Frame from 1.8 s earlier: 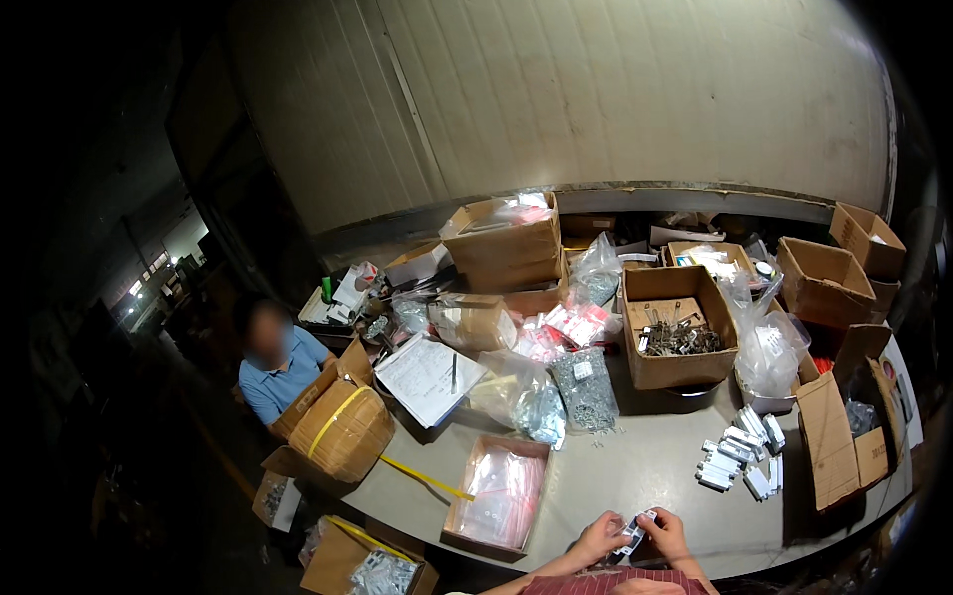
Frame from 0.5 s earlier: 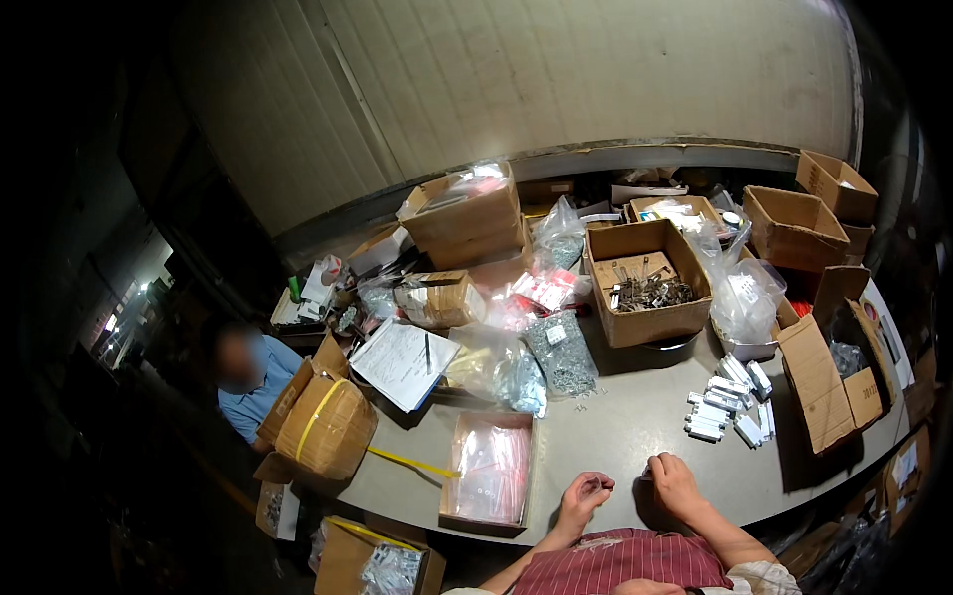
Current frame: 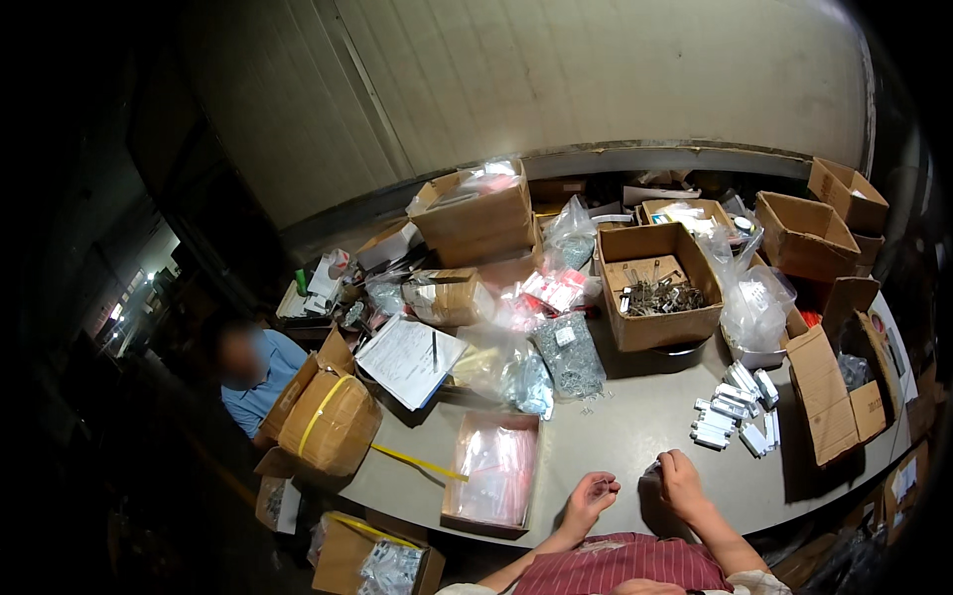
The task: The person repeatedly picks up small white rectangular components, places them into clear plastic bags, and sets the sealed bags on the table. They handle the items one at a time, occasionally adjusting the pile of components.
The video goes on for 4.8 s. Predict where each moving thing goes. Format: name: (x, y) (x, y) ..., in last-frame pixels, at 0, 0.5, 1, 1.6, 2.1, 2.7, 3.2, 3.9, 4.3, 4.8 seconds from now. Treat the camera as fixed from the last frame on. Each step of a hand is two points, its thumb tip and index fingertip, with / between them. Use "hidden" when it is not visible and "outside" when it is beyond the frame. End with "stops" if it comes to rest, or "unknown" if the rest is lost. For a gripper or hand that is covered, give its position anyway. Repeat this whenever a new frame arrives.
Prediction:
white rectangular latch set: (655, 467) (664, 457) (669, 406) (627, 424) (613, 474) (587, 523) (600, 497) (611, 511) (616, 517) (608, 517)
small clear zip bag: (600, 489) (601, 476) (609, 455) (615, 458) (613, 489) (587, 523) (600, 497) (611, 511) (617, 514) (609, 514)
left hand: (612, 496)/(610, 478) (593, 466)/(609, 459) (596, 429)/(621, 421) (628, 467)/(634, 448) (629, 475)/(634, 475) (610, 501)/(622, 488) (609, 505)/(617, 492) (604, 487)/(601, 485) (616, 495)/(613, 490) (605, 485)/(600, 483)
right hand: (664, 477)/(661, 464) (672, 454)/(675, 448) (686, 393)/(679, 388) (628, 420)/(630, 406) (608, 443)/(611, 445) (611, 507)/(602, 494) (615, 493)/(613, 486) (616, 490)/(619, 481) (621, 496)/(622, 489) (631, 504)/(632, 494)

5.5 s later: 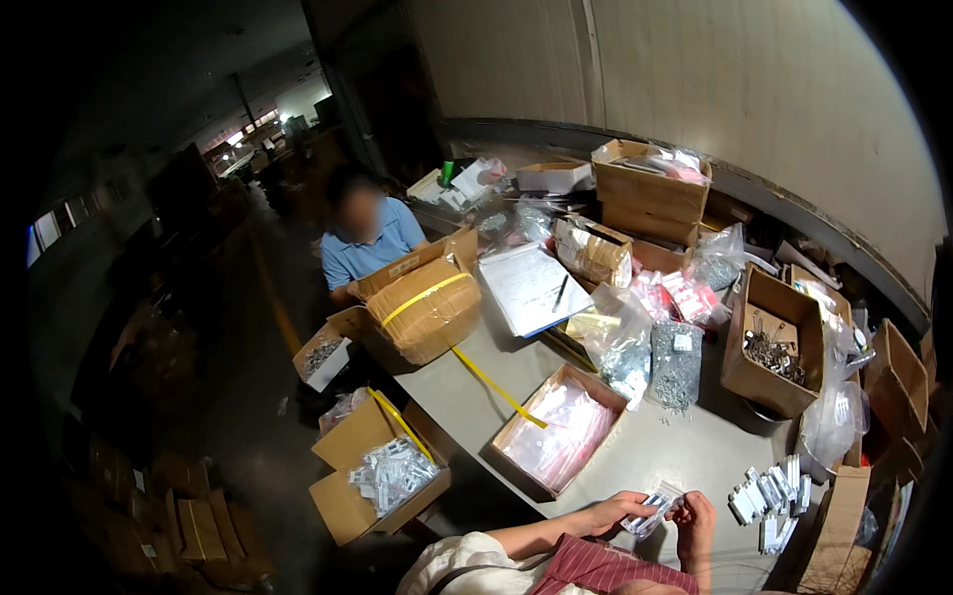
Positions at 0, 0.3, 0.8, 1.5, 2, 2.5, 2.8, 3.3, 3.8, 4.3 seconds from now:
white rectangular latch set: (649, 513) (632, 508) (525, 425) (464, 450) (466, 431) (482, 443) (455, 452) (389, 476) hidden hidden
small clear zip bag: (654, 509) (634, 504) (523, 422) (462, 444) (462, 426) (478, 440) (449, 451) (389, 476) hidden hidden
left hand: (654, 508)/(659, 513) (632, 513)/(638, 502) (516, 430)/(527, 415) (464, 460)/(474, 442) (496, 438)/(487, 416) (512, 448)/(508, 431) (489, 452)/(482, 438) (429, 451)/(437, 443) (564, 447)/(553, 436) (562, 435)/(570, 439)
right hand: (691, 493)/(683, 503) (670, 498)/(666, 507) (665, 499)/(663, 506) (669, 495)/(665, 504) (669, 495)/(666, 505) (672, 494)/(668, 505) (677, 492)/(673, 504) (680, 493)/(675, 503) (675, 497)/(674, 505) (589, 486)/(603, 465)

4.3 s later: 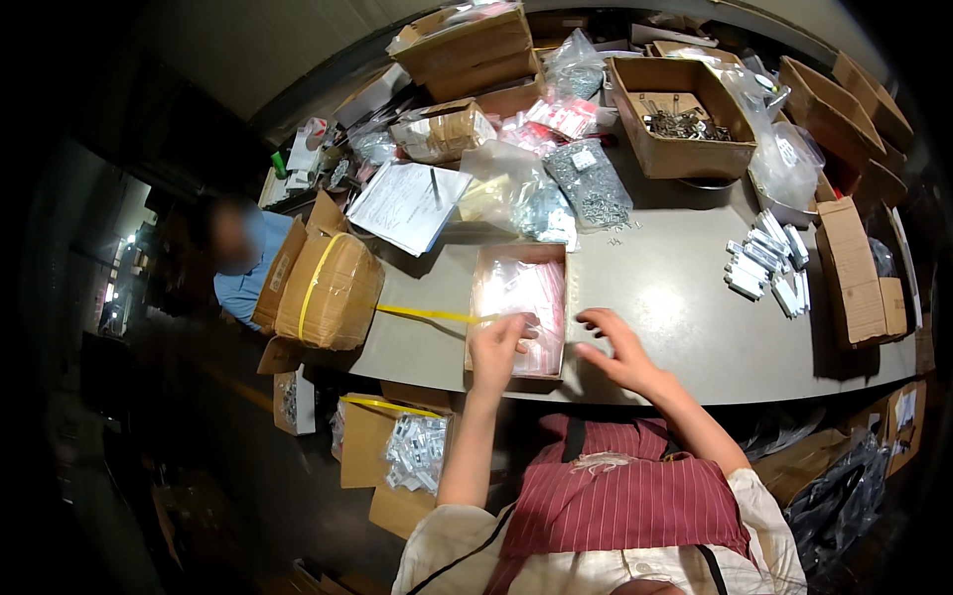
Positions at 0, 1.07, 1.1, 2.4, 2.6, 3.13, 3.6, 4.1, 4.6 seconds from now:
small clear zip bag: (515, 323) (656, 362) (658, 361) (612, 303) (619, 308) (630, 307) (622, 297) (624, 301) (629, 316)
left hand: (521, 318)/(532, 317) (643, 323)/(632, 330) (645, 322)/(633, 330) (626, 307)/(620, 290) (629, 313)/(626, 297) (636, 318)/(633, 299) (633, 303)/(630, 289) (632, 306)/(631, 292) (638, 321)/(642, 306)
right hand: (581, 349)/(580, 321) (670, 360)/(666, 362) (673, 360)/(667, 364) (631, 234)/(635, 225) (640, 255)/(640, 248) (656, 295)/(655, 293) (654, 302)/(661, 291) (685, 338)/(688, 326) (646, 322)/(634, 305)

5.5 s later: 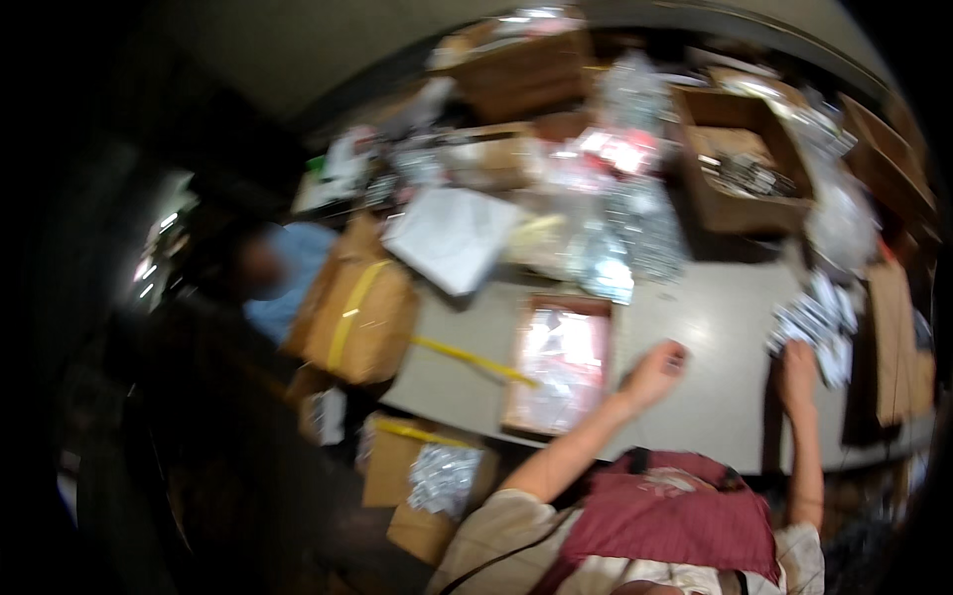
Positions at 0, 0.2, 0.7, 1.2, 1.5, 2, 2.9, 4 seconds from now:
small clear zip bag: (675, 363) (682, 362) (673, 385) (661, 382) (660, 387) (662, 391) (667, 389) (673, 410)
white rectangular latch with dark slot: hidden hidden (695, 360) (685, 369) (686, 377) (687, 375) (693, 396) (693, 368)
white rectangular latch piece: hidden hidden (705, 365) (727, 368) (707, 372) (707, 366) (700, 395) (703, 370)
left hand: (680, 367)/(682, 356) (685, 363)/(685, 354) (695, 369)/(690, 360) (681, 352)/(680, 348) (682, 360)/(681, 355) (682, 358)/(678, 357) (689, 380)/(685, 371) (697, 408)/(702, 393)
right hand: (786, 365)/(788, 348) (770, 365)/(778, 347) (707, 363)/(703, 359) (732, 349)/(726, 355) (702, 375)/(703, 361) (706, 362)/(700, 353) (697, 378)/(696, 375) (707, 358)/(702, 347)

